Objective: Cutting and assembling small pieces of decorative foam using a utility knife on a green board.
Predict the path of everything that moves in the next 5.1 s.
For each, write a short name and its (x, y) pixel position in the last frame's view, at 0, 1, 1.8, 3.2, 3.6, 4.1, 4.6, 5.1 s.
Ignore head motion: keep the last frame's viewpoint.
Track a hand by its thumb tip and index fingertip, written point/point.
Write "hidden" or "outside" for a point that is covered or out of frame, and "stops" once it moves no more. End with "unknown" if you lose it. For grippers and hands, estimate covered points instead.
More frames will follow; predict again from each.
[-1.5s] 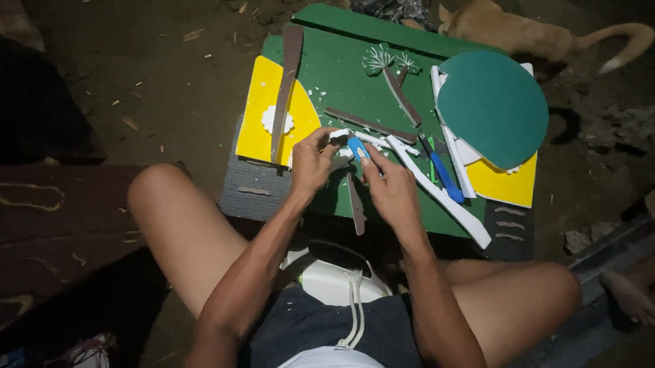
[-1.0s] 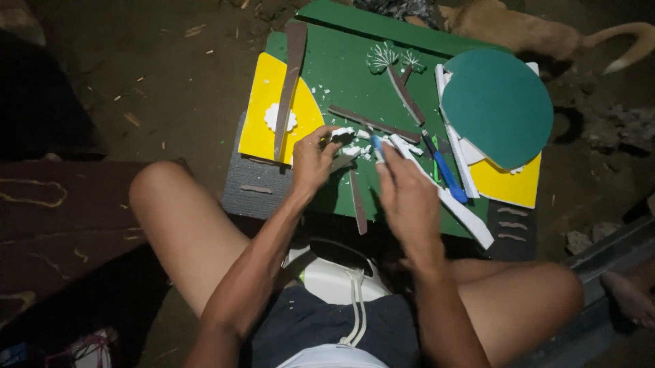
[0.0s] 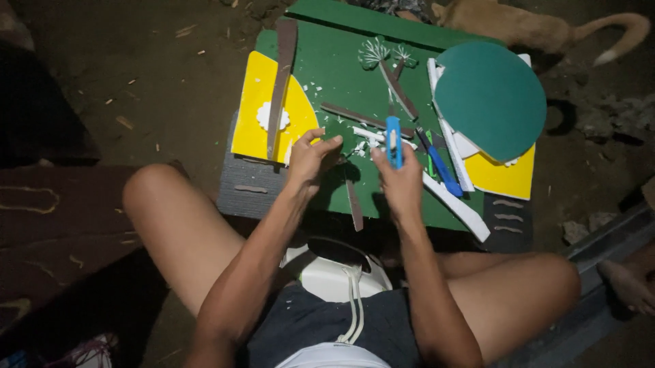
light blue utility knife: (393, 137) (374, 156) (360, 154) (370, 153) (367, 154) (363, 155) stops
small green scalloped foam piece: (339, 138) (331, 132) (327, 130) (333, 134) (332, 135) (330, 136) stops
left hand: (337, 145)/(333, 142) (332, 140)/(321, 124) (327, 139)/(315, 118) (331, 141)/(324, 122) (332, 143)/(323, 125) (330, 143)/(323, 126) (329, 142)/(323, 125) (325, 140)/(318, 120)
right hand: (363, 154)/(372, 141) (376, 168)/(380, 160) (364, 170)/(363, 147) (374, 168)/(377, 149) (374, 166)/(373, 158) (372, 165)/(369, 157) (365, 161)/(363, 155) (367, 172)/(367, 154)

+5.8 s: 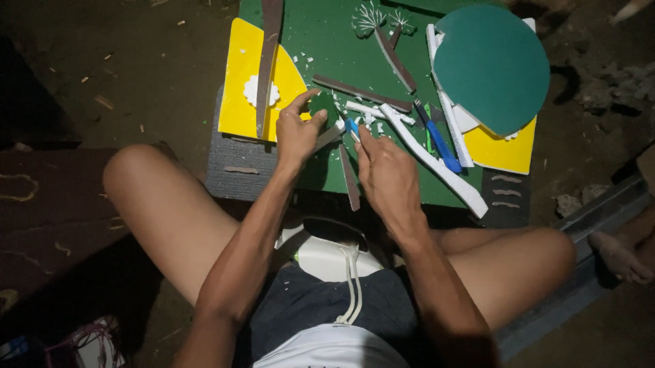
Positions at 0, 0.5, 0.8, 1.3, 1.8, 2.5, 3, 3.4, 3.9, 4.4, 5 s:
light blue utility knife: (353, 129) (349, 127) (348, 126) (402, 109) (402, 119) (374, 135) (357, 129) (356, 128) (404, 131) (404, 136) (415, 134)
small green scalloped foam piece: (323, 106) (326, 108) (329, 111) (334, 113) (359, 116) (318, 104) (316, 105) (321, 108) (320, 103) (368, 140) (376, 135)
left hand: (321, 114)/(314, 91) (324, 116)/(319, 93) (328, 122)/(327, 95) (339, 124)/(343, 99) (326, 114)/(314, 90) (326, 110)/(314, 94) (326, 112)/(315, 99) (327, 115)/(319, 102) (330, 107)/(320, 86) (333, 118)/(336, 115) (338, 115)/(347, 112)
right hand: (360, 146)/(360, 127) (355, 144)/(355, 128) (355, 139)/(355, 127) (380, 127)/(387, 123) (373, 126)/(386, 124) (374, 145)/(384, 125) (360, 146)/(361, 121) (360, 143)/(363, 121) (406, 128)/(397, 132) (382, 140)/(395, 140) (388, 137)/(402, 138)

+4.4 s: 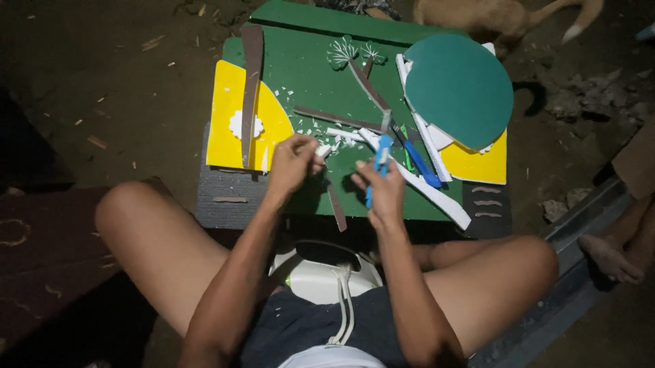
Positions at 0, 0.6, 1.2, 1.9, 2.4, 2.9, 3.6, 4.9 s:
light blue utility knife: (382, 156) (391, 154) (382, 157) (354, 161) (364, 161) (346, 163) (412, 163) (412, 155)
small green scalloped foam piece: (348, 163) (355, 158) (341, 168) (314, 133) (326, 124) (320, 132) (300, 121) (398, 175)
left hand: (313, 144)/(317, 142) (317, 142)/(326, 138) (321, 146)/(315, 141) (308, 136)/(299, 128) (318, 131)/(312, 127) (310, 135)/(307, 130) (286, 124)/(285, 122) (358, 111)/(354, 111)
right hand: (361, 162)/(373, 161) (365, 159)/(379, 159) (362, 158)/(373, 158) (351, 167)/(351, 164) (367, 169)/(364, 166) (346, 178)/(350, 155) (410, 155)/(409, 157) (405, 174)/(410, 167)

